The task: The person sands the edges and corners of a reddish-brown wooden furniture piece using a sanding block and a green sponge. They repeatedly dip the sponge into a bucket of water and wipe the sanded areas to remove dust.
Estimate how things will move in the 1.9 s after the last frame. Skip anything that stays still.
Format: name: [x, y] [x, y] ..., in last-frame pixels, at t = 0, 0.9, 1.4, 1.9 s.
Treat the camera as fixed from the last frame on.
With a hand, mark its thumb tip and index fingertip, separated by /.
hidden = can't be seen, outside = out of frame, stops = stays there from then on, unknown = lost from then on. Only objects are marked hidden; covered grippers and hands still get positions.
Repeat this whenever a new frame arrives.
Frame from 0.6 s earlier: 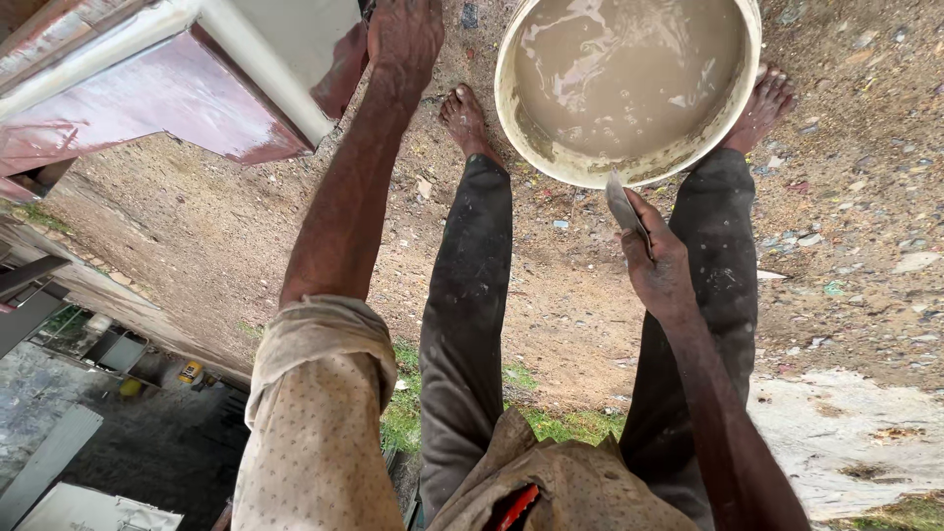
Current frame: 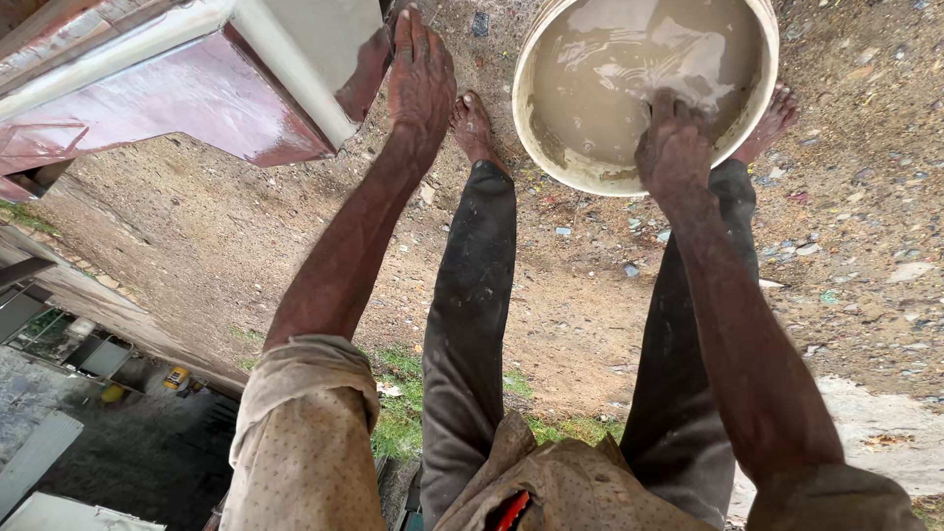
dark gray sandpaper piece: [540, 161] [381, 69] [409, 52] [400, 40]
green sponge block: hidden [390, 201] [346, 177] [304, 143]
pale gray door panel with reddish edge: [317, 52] [326, 40] [295, 16] outside
left hand: [432, 85]/[438, 31] [402, 181]/[385, 149] [366, 163]/[362, 116] [352, 122]/[350, 96]
right hand: [649, 143]/[653, 105] [365, 154]/[391, 79] [380, 101]/[417, 33] [374, 62]/outside

